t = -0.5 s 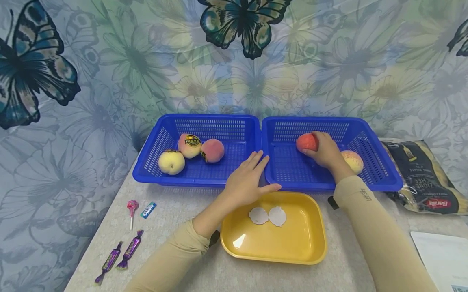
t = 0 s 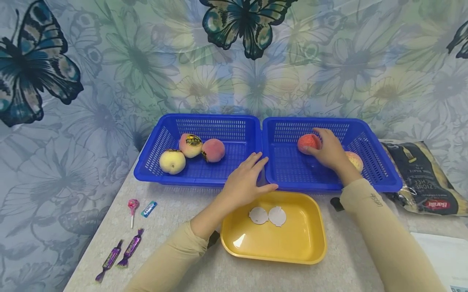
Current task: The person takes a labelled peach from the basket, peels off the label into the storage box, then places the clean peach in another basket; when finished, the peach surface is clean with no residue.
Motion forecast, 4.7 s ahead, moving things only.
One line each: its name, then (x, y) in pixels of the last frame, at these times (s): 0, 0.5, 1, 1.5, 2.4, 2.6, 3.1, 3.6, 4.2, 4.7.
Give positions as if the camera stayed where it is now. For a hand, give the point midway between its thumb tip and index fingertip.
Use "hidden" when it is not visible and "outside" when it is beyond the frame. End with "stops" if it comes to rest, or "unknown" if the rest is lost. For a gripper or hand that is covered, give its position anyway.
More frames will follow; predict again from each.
pink peach: (213, 151) (213, 151) (213, 151) (213, 151) (212, 152) (213, 152) (217, 156) (215, 152) (225, 143) (242, 151)
round black-gold label, white backed: (203, 155) (203, 155) (203, 155) (203, 155) (205, 155) (207, 156) (211, 158) (209, 152) (218, 143) (236, 148)
left hand: (266, 172) (225, 166) (161, 161) (155, 164) (154, 164) unknown
right hand: (303, 138) (292, 133) (248, 135) (211, 146) (206, 153) (207, 153) (209, 158) (205, 153) (212, 144) (228, 150)

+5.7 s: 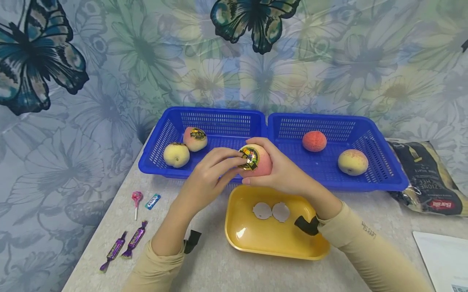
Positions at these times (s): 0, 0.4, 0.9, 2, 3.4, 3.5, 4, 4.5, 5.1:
pink peach: (255, 161) (255, 165) (257, 168) (306, 160) (323, 160) (327, 159) (354, 155) (356, 141) (341, 136)
round black-gold label, white backed: (249, 159) (248, 155) (240, 148) (252, 216) (253, 222) stops
left hand: (237, 167) (233, 161) (228, 150) (245, 214) (244, 223) (245, 223) (264, 188) (272, 167) (274, 167)
right hand: (239, 161) (240, 165) (241, 167) (290, 157) (308, 155) (311, 155) (339, 150) (343, 136) (332, 133)

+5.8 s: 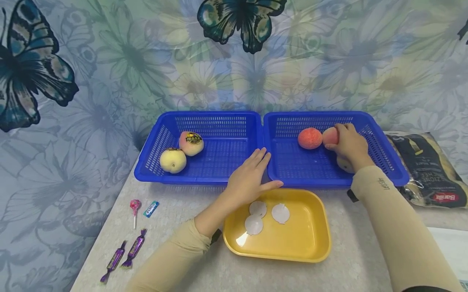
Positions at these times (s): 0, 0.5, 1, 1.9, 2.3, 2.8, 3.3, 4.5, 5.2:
round black-gold label, white backed: (173, 149) (173, 149) (173, 149) (173, 149) (173, 149) (173, 149) (172, 146) (165, 157) (167, 160)
right hand: (324, 135) (320, 128) (295, 127) (189, 152) (173, 154) (169, 157) (166, 154) (156, 156) (156, 164)

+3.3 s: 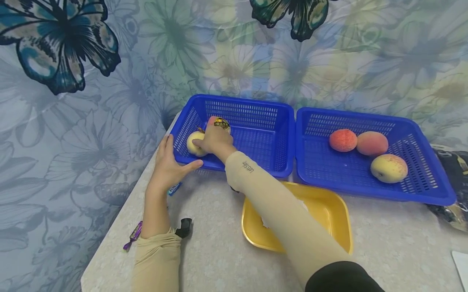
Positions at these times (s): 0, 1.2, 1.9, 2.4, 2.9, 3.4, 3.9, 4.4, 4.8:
pale yellow peach: (197, 144) (193, 148) (194, 149) (194, 147) (207, 136) (240, 132) (288, 145) (314, 162) (327, 165)
round black-gold label, white backed: (200, 131) (192, 141) (194, 145) (193, 141) (204, 127) (237, 119) (289, 128) (317, 144) (329, 154)
right hand: (195, 139) (185, 139) (184, 148) (182, 144) (195, 131) (226, 125) (279, 134) (307, 149) (316, 161)

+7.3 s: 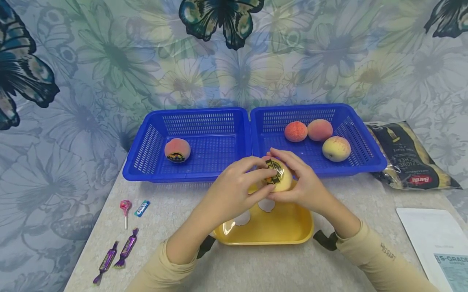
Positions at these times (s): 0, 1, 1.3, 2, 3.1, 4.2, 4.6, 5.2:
pale yellow peach: (276, 174) (282, 177) (289, 174) (306, 168) (314, 147) (303, 152) (294, 155) (294, 155)
round black-gold label, white backed: (273, 170) (257, 168) (254, 186) (263, 222) (265, 229) stops
left hand: (270, 181) (246, 159) (246, 175) (255, 220) (258, 228) (245, 212) (206, 184) (173, 145)
right hand: (262, 173) (268, 175) (276, 173) (290, 166) (300, 145) (294, 148) (267, 136) (231, 150)

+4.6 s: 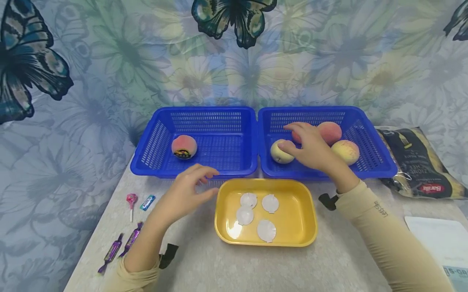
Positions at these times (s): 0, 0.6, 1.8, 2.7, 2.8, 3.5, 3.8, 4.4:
pink and yellow peach: (184, 148) (186, 147) (189, 143) (194, 138) (195, 138) (234, 151) (240, 153) (252, 156)
round black-gold label: (182, 153) (181, 151) (184, 144) (188, 141) (189, 141) (225, 150) (235, 148) (246, 150)
left hand: (212, 182) (180, 142) (184, 139) (188, 135) (190, 135) (227, 145) (234, 149) (241, 160)
right hand: (275, 137) (238, 150) unknown

